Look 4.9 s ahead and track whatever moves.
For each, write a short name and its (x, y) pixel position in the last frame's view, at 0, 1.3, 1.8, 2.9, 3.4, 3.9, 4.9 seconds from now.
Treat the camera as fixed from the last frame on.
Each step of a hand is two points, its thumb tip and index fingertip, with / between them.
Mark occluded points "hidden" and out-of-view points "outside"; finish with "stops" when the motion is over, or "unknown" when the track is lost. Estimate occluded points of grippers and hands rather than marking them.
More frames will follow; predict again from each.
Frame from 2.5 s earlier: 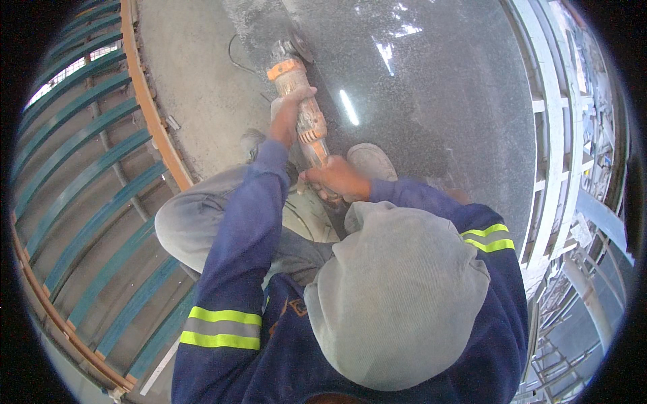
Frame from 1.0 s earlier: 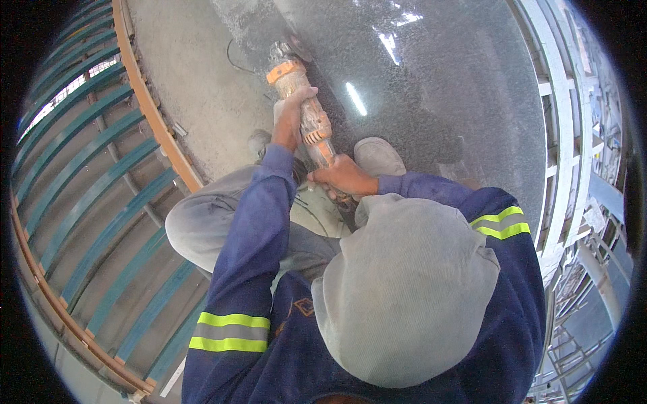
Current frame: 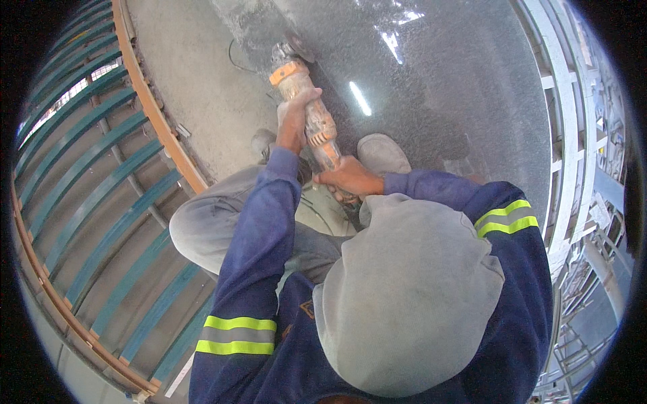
right hand: (317, 180)/(328, 183) (317, 173)/(327, 176) (315, 168)/(325, 170) (317, 166)/(325, 170) (320, 180)/(328, 180) (318, 166)/(325, 169) (318, 165)/(326, 167)

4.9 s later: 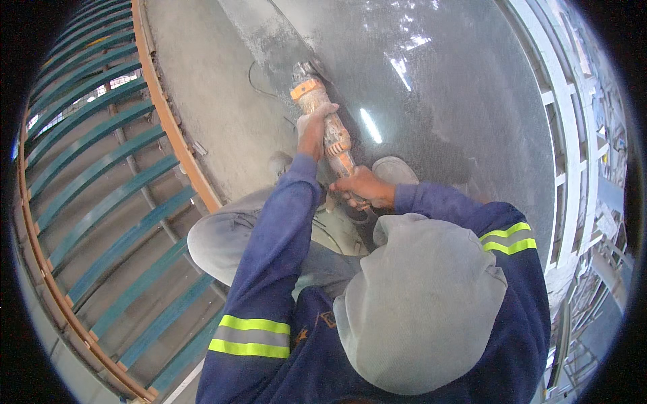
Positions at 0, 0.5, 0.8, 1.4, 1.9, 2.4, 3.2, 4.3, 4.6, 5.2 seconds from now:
orange angle grinder: (329, 125) (331, 133) (328, 127) (332, 135) (329, 127) (332, 135) (330, 129) (333, 129) (336, 139) (333, 128)
left hand: (334, 107)/(330, 109) (337, 116)/(333, 118) (335, 109)/(333, 112) (338, 117)/(334, 117) (333, 109)/(331, 110) (339, 120)/(337, 120) (336, 112)/(333, 112) (338, 112)/(335, 112) (341, 123)/(339, 124) (337, 110)/(336, 110)
right hand: (333, 185)/(340, 188) (337, 201)/(344, 202) (334, 189)/(341, 191) (339, 203)/(345, 204) (335, 189)/(340, 190) (338, 205)/(346, 206) (336, 194)/(343, 197) (337, 195)/(343, 198) (340, 210)/(350, 213) (340, 193)/(344, 195)

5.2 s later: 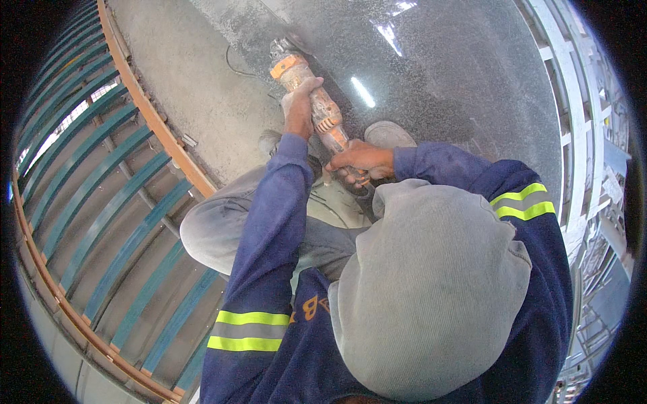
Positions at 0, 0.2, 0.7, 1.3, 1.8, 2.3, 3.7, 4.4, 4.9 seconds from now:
left hand: (318, 81)/(317, 82) (318, 85)/(318, 87) (323, 91)/(319, 92) (321, 86)/(320, 87) (324, 93)/(322, 95) (320, 82)/(318, 84) (324, 92)/(322, 94) (321, 84)/(319, 85) (325, 94)/(322, 95)
right hand: (331, 168)/(336, 170) (331, 174)/(337, 175) (333, 183)/(342, 182) (333, 176)/(338, 176) (336, 186)/(343, 185) (332, 169)/(334, 171) (338, 184)/(341, 185) (334, 171)/(336, 173) (339, 188)/(342, 185)

